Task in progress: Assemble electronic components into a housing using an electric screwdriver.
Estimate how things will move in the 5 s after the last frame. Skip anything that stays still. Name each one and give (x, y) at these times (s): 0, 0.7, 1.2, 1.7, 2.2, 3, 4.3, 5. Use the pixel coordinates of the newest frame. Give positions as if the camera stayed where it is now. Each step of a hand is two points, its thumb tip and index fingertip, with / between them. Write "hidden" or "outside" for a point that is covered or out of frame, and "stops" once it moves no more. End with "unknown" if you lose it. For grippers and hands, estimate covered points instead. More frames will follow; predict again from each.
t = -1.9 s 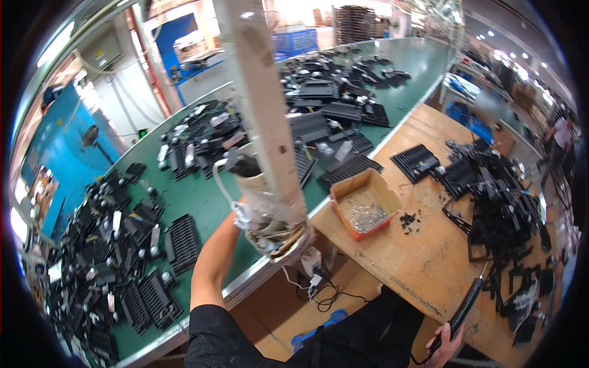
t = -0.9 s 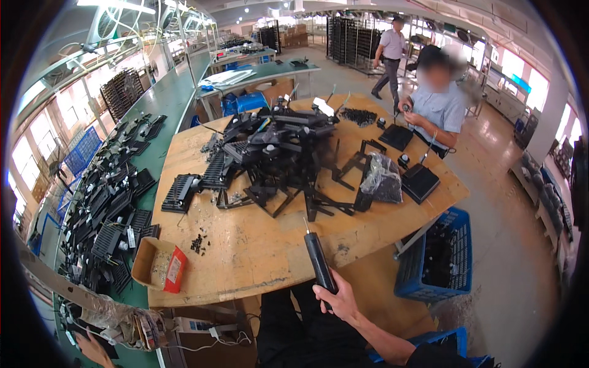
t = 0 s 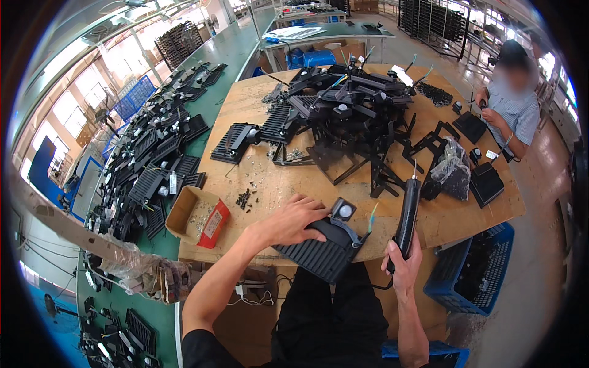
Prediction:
black electric screwdriver: (405, 224) (385, 209) (387, 208) (381, 202) (392, 219) (389, 212) (385, 227) (385, 227)
black ribbed floodlight housing with sensor: (320, 247) (327, 235) stops
black U-shaped metal bracket: hidden (293, 160) (290, 138) (272, 219) (292, 241) (327, 256) (327, 333) (297, 306)
left hand: (324, 239)/(326, 211) (283, 169)/(283, 164) (285, 142)/(282, 138) (269, 236)/(269, 224) (297, 254)/(287, 228) (304, 259)/(323, 242) (300, 328)/(275, 338) (248, 283)/(248, 272)
right hand: (391, 242)/(397, 230) (367, 231)/(383, 214) (367, 230)/(389, 210) (367, 231)/(384, 210) (368, 237)/(381, 224) (378, 234)/(399, 215) (335, 337)/(344, 349) (289, 344)/(290, 333)

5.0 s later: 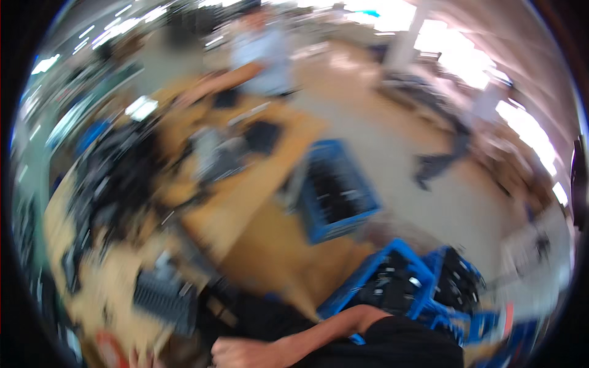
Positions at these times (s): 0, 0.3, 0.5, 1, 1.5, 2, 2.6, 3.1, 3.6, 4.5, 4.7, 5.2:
black electric screwdriver: (191, 248) (191, 248) (191, 248) (191, 248) (191, 248) (238, 243) (244, 277) (222, 327) (226, 337) (229, 349) (239, 353) (240, 344)
black ribbed floodlight housing with sensor: (166, 299) (166, 299) (166, 299) (166, 299) (168, 274) (166, 261) stops
black U-shaped metal bracket: (205, 349) (191, 347) (173, 322) (160, 299) (162, 295) (153, 272) (151, 277) stops
small black screw: hidden hidden hidden hidden hidden hidden hidden (170, 316) (176, 335) (176, 347) (184, 356) (191, 343)
left hand: (152, 359)/(148, 351) (157, 321)/(151, 314) (137, 291)/(133, 287) (140, 269)/(139, 269) (139, 255)/(137, 257) (198, 284)/(168, 261) (123, 303)/(121, 300) (160, 315)/(163, 312) (168, 331)/(173, 331) (168, 344)/(176, 344) (174, 353)/(181, 353) (181, 339)/(187, 339)
right hand: outside (227, 348)/(213, 342) (206, 335)/(193, 327) (201, 318)/(189, 314) (219, 275)/(211, 262) (252, 246)/(240, 235) (259, 297)/(255, 272) (264, 348)/(237, 315) (274, 353)/(239, 324) (278, 359)/(238, 330) (287, 360)/(245, 334) (283, 353)/(246, 327)

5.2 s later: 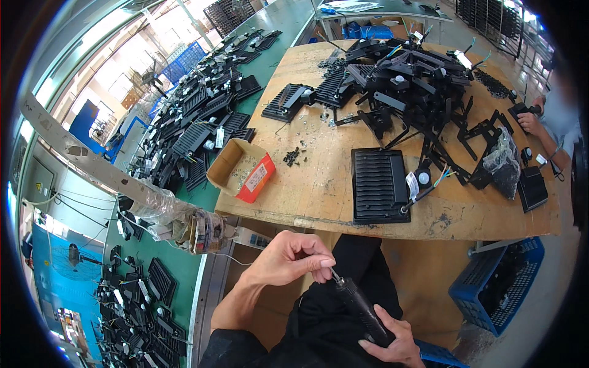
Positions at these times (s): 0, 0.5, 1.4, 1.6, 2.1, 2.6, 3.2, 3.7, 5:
black electric screwdriver: (363, 310) (384, 282) (390, 291) (392, 283) (388, 282) (382, 281) (385, 273) (386, 273) (388, 285)
black U-shaped metal bracket: (353, 186) (353, 186) (353, 186) (352, 192) (351, 187) (349, 188) (353, 157) (353, 157) (357, 186)
small black screw: (330, 268) (369, 231) (382, 239) (382, 227) (377, 222) (378, 218) (374, 209) (373, 213) (383, 228)
left hand: (329, 258)/(330, 261) (347, 197)/(353, 197) (357, 137)/(357, 134) (371, 147)/(370, 144) (362, 148)/(363, 144) (362, 154)/(362, 149) (370, 204)/(372, 204) (358, 182)/(361, 172) (375, 151)/(378, 144)
right hand: (361, 343)/(378, 302) (373, 321)/(395, 281) (373, 327)/(398, 296) (376, 318)/(398, 289) (389, 318)/(389, 287) (376, 317)/(387, 284) (374, 312)/(391, 276) (372, 310)/(392, 277) (370, 319)/(393, 289)

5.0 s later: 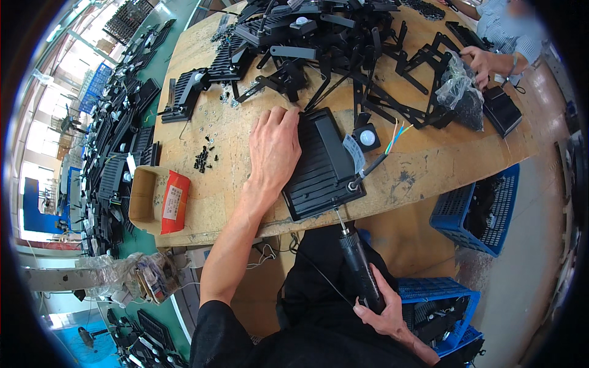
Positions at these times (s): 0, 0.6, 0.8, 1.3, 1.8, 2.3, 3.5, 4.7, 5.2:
black electric screwdriver: (362, 270) (359, 270) (360, 270) (359, 271) (359, 276) (381, 273) (385, 233) (349, 270) (340, 285)
black ribbed floodlight housing with sensor: (319, 165) (319, 165) (319, 165) (319, 166) (319, 164) (314, 183) (309, 160) stops
black U-shaped metal bracket: (280, 179) (280, 179) (279, 181) (281, 179) (280, 177) (276, 201) (344, 146) stops
small black screw: (334, 204) (333, 202) (335, 203) (334, 204) (334, 203) (344, 216) hidden hidden hidden
left hand: (294, 119)/(295, 110) (319, 126)/(314, 107) (322, 130)/(320, 110) (331, 142)/(332, 121) (330, 142)/(332, 125) (286, 139)/(307, 129) (263, 174)/(256, 168) (266, 209)/(270, 203) (278, 233)/(281, 236)
right hand: (355, 309)/(370, 266) (353, 307)/(367, 267) (351, 305)/(370, 263) (355, 309)/(366, 266) (368, 308)/(357, 273) (381, 312)/(387, 267) (384, 267)/(392, 226) (354, 311)/(363, 264) (351, 320)/(353, 272)

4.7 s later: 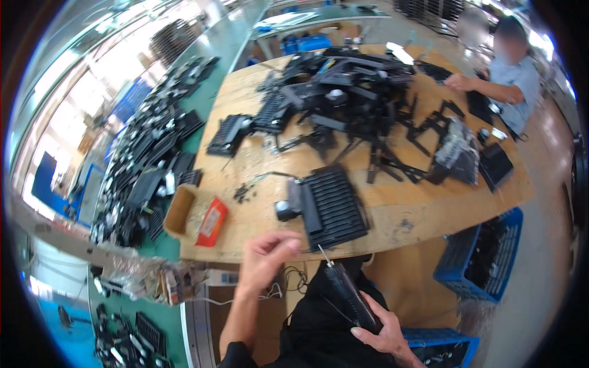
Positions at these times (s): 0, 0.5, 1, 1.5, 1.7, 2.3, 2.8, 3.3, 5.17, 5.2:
black electric screwdriver: (351, 296) (342, 307) (344, 303) (366, 294) (369, 294) (370, 304) (358, 299) (355, 297) (363, 295) (362, 295)
small black screw: hidden (303, 267) (308, 258) (340, 244) (344, 245) (343, 253) (332, 243) (333, 242) (339, 245) (338, 245)
left hand: (289, 240)/(293, 235) (298, 258)/(299, 261) (300, 256)/(307, 254) (240, 193)/(242, 187) (242, 186)/(246, 180) (236, 182)/(236, 175) (322, 235)/(324, 231) (327, 236)/(328, 232) (241, 228)/(242, 222) (240, 229)/(240, 222)
right hand: (352, 331)/(362, 292) (349, 337)/(354, 296) (353, 337)/(355, 302) (365, 325)/(373, 291) (368, 324)/(376, 292) (367, 333)/(375, 303) (359, 326)/(363, 297) (357, 327)/(359, 297) (361, 324)/(367, 294) (361, 324)/(367, 294)

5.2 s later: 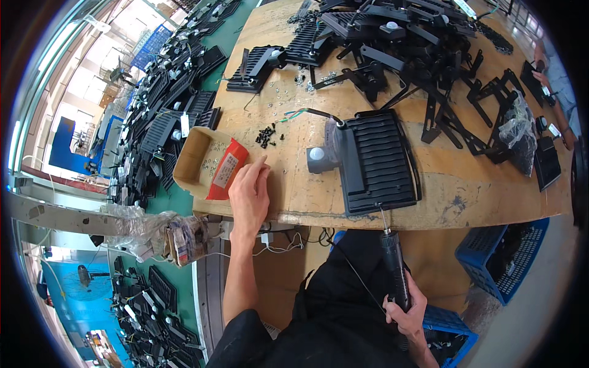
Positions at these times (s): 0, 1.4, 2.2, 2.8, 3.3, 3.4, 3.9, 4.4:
black electric screwdriver: (395, 270) (410, 264) (392, 277) (386, 282) (387, 281) (386, 282) (386, 285) (388, 279)
black U-shaped metal bracket: (413, 155) (417, 166) (414, 169) (414, 168) (416, 168) (416, 170) (411, 158) (413, 159)
left hand: (267, 173)/(269, 164) (411, 203)/(411, 151) (410, 201)/(407, 156) (413, 202)/(408, 158) (417, 195)/(411, 162) (417, 197)/(412, 160) (423, 171)/(395, 115) (422, 168)/(399, 116)
right hand: (386, 305)/(399, 269) (406, 298)/(415, 262) (381, 310)/(403, 273) (377, 315)/(388, 283) (370, 313)/(399, 278) (371, 315)/(395, 283) (369, 321)/(395, 283) (372, 311)/(400, 276)

